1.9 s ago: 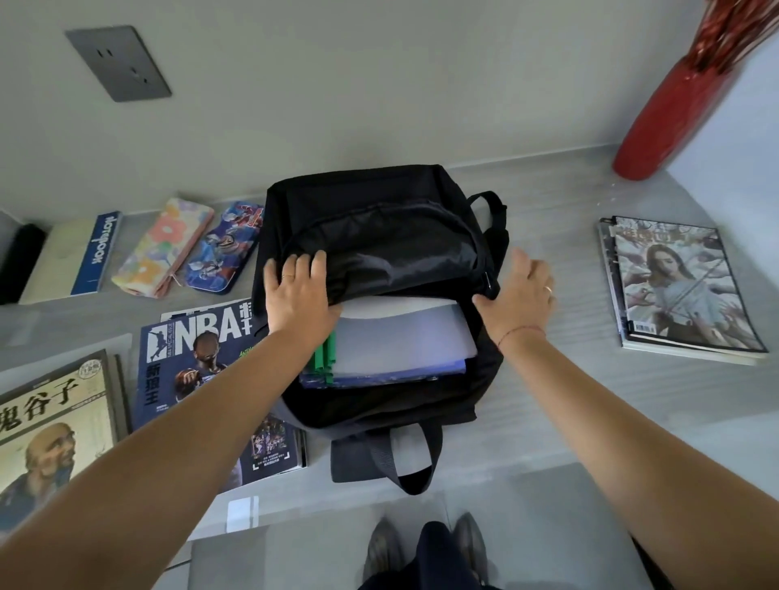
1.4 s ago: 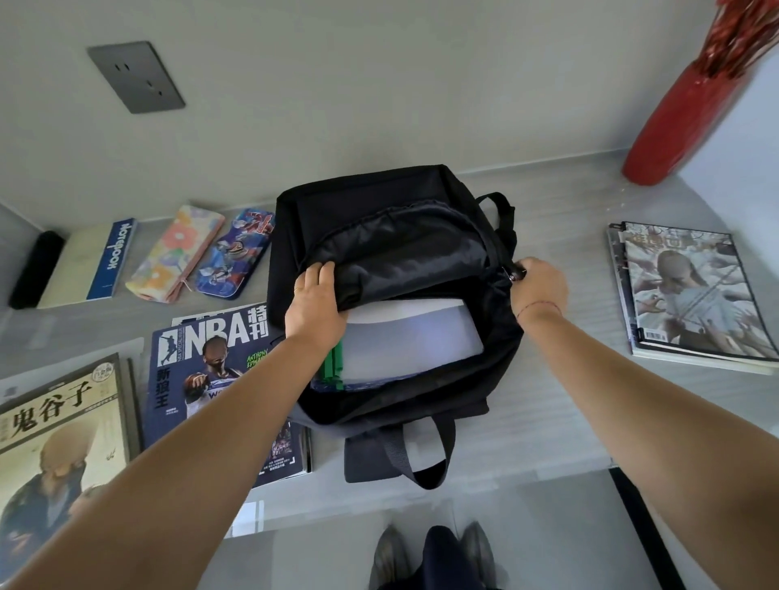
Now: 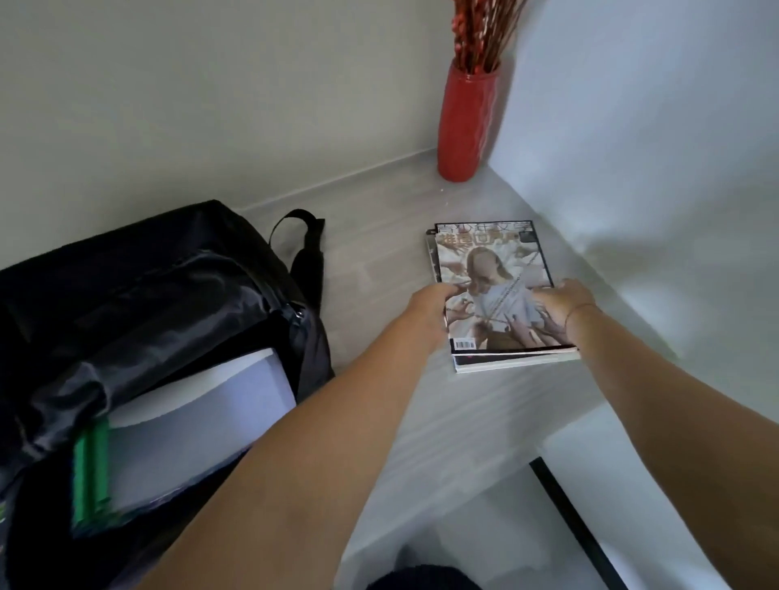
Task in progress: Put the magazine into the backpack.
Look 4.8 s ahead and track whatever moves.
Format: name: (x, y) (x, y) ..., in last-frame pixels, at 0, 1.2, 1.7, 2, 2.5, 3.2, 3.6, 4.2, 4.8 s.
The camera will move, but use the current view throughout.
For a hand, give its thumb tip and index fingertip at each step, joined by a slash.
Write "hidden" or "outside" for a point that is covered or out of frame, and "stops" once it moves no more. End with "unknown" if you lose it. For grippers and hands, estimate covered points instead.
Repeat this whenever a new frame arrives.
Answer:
black Nike backpack: (158, 365) (158, 365) (152, 377) (122, 391) (143, 388) (174, 378) stops
stack of magazines with a woman on the cover: (499, 290) (424, 257) (266, 506) (174, 455) (177, 368) (210, 361) stops
left hand: (456, 296)/(466, 293) (387, 292)/(379, 270) (129, 369)/(110, 330) (8, 297)/(7, 282) (66, 350)/(66, 326) (37, 432)/(22, 389) outside outside outside
right hand: (527, 291)/(543, 298) (454, 285)/(452, 270) (325, 466)/(324, 435) (243, 427)/(222, 428) (192, 326)/(230, 325) (109, 436)/(97, 418) outside/(36, 530) outside outside

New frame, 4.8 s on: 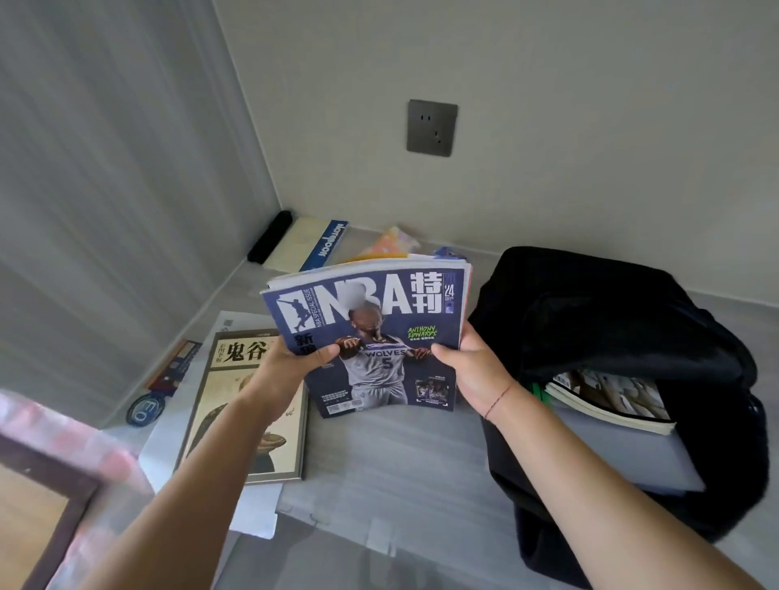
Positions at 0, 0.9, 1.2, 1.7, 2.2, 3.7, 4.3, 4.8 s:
black Nike backpack: (621, 389) (621, 389) (621, 389) (590, 382) (596, 361) (571, 367) stops
stack of magazines with a woman on the cover: (612, 399) (612, 399) (612, 399) (612, 399) (612, 399) (619, 401) (594, 395) (594, 395)
stack of blue NBA magazines: (375, 341) (595, 454) (708, 566) outside (685, 513) (613, 420) stops
beige hardcover book with a robed man on the cover: (243, 408) (243, 408) (243, 408) (243, 408) (243, 408) (243, 408) (259, 406) (257, 399)
left hand: (335, 347)/(334, 324) (520, 357)/(492, 345) (549, 404)/(589, 373) (536, 365)/(549, 333) (601, 329)/(588, 310) (568, 377)/(549, 323) (241, 390)/(217, 369) (235, 379)/(221, 385)
right hand: (429, 344)/(428, 315) (652, 451)/(637, 420) outside/(748, 535) outside/(754, 577) (763, 544)/(722, 515) (657, 424)/(656, 388) (295, 411)/(310, 383) (286, 378)/(293, 379)

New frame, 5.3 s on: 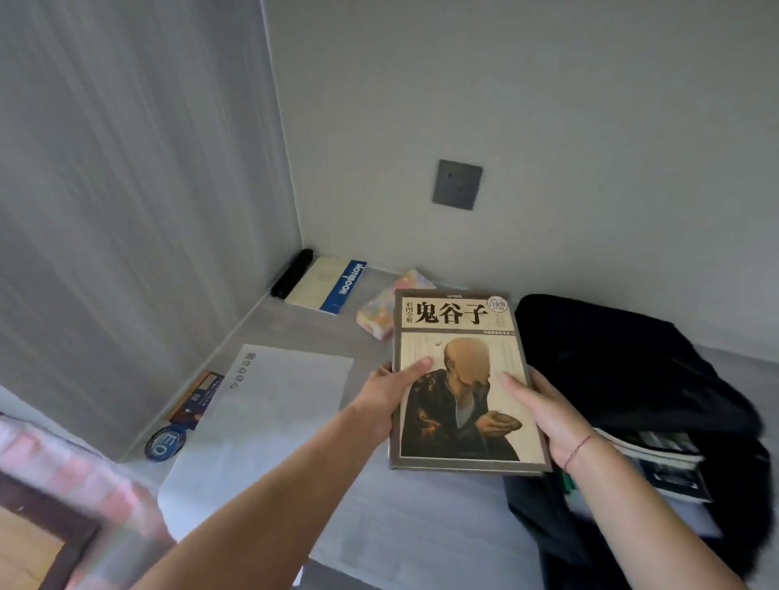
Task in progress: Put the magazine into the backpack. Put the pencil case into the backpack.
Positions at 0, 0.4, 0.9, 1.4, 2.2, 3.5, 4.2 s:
black Nike backpack: (645, 426) (645, 426) (645, 426) (643, 419) (626, 443) (617, 442) (643, 434)
beige hardcover book with a robed man on the cover: (464, 380) outside outside outside outside hidden hidden
left hand: (441, 365)/(431, 372) (603, 383)/(609, 403) (621, 441)/(639, 389) (678, 344)/(662, 344) (664, 369)/(659, 360) (616, 454)/(642, 455) (506, 354)/(514, 354)
right hand: (506, 375)/(502, 363) outside/(755, 489) outside outside/(750, 519) (710, 451)/(719, 437) outside (596, 365)/(582, 348)

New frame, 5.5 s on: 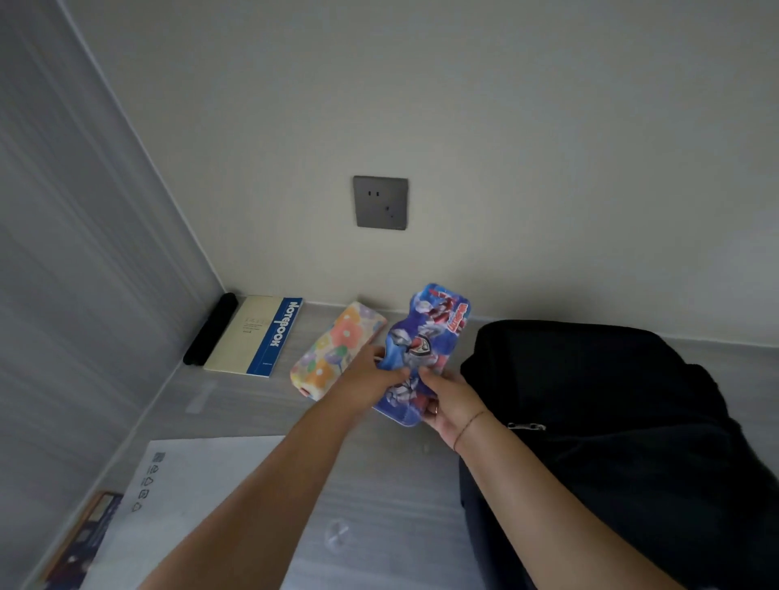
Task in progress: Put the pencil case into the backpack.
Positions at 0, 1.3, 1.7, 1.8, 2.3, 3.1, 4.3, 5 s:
black Nike backpack: (621, 450) (617, 510) (616, 516) (618, 517) (633, 520) (578, 424) (619, 520) (638, 528)
blue cartoon pencil case: (424, 353) (738, 484) (654, 450) (652, 445) hidden hidden hidden hidden
pastel floral pencil pouch: (337, 349) (337, 349) (337, 349) (337, 349) (337, 349) (348, 347) (728, 541) (624, 455)
left hand: (411, 373)/(401, 362) (632, 384)/(619, 387) (609, 417)/(611, 418) (604, 416)/(611, 418) (589, 388)/(577, 389) (326, 351)/(318, 356) (611, 386)/(605, 380) (613, 403)/(615, 395)
right hand: (414, 372)/(410, 369) (722, 461)/(699, 469) (679, 423)/(647, 440) (668, 420)/(644, 433) (616, 424)/(603, 443) (350, 354)/(343, 357) (753, 516)/(708, 527) unknown

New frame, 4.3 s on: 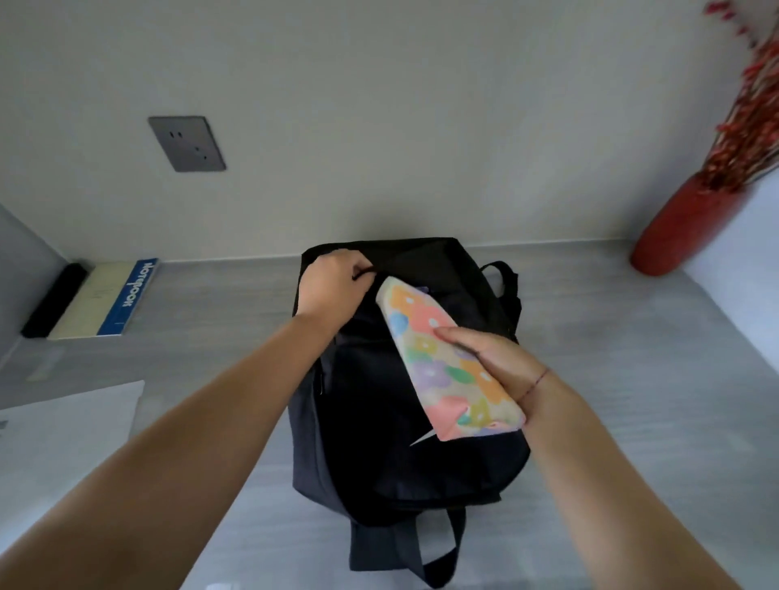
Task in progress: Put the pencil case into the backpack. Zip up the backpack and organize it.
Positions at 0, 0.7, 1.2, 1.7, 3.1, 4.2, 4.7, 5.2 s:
black Nike backpack: (402, 377) (414, 379) (405, 374) (405, 375) (415, 377) (419, 369) (409, 375) (400, 378)
pastel floral pencil pouch: (444, 362) (395, 325) (369, 305) (369, 293) hidden hidden hidden hidden
left hand: (369, 270)/(369, 268) (372, 283)/(378, 278) (336, 290)/(326, 283) (334, 297)/(339, 285) (343, 322)/(341, 318) (301, 398)/(309, 407) (298, 393)/(302, 406) (328, 419)/(309, 428)

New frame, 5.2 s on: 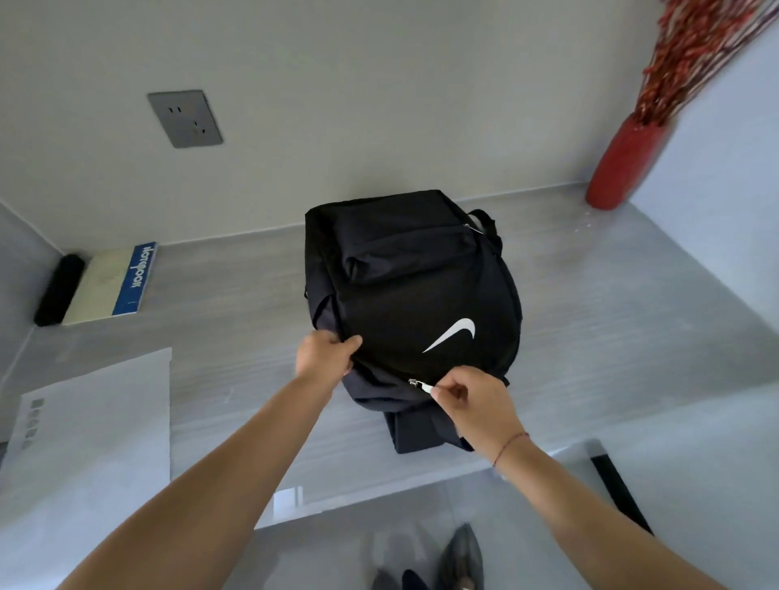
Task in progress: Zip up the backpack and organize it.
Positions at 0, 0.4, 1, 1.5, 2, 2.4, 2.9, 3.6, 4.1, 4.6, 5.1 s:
black Nike backpack: (414, 298) (417, 294) (439, 295) (447, 293) (446, 294) (449, 294) (443, 292) (434, 293) (422, 297) (342, 228) (373, 194)
left hand: (360, 336)/(346, 344) (400, 393)/(402, 383) (470, 393)/(458, 366) (450, 375)/(448, 374) (515, 350)/(499, 345) (542, 340)/(507, 334) (535, 303)/(531, 307) (392, 317)/(339, 310) (374, 325)/(362, 328) (270, 72)/(274, 77) (397, 28)/(390, 36)
right hand: (436, 387)/(439, 399) (469, 391)/(469, 400) (466, 397)/(476, 403) (522, 362)/(532, 372) (537, 350)/(546, 357) (547, 290)/(556, 295) (539, 274)/(553, 278) (496, 277)/(493, 287) (487, 275)/(487, 280) (350, 255)/(334, 269) (437, 129)/(445, 131)

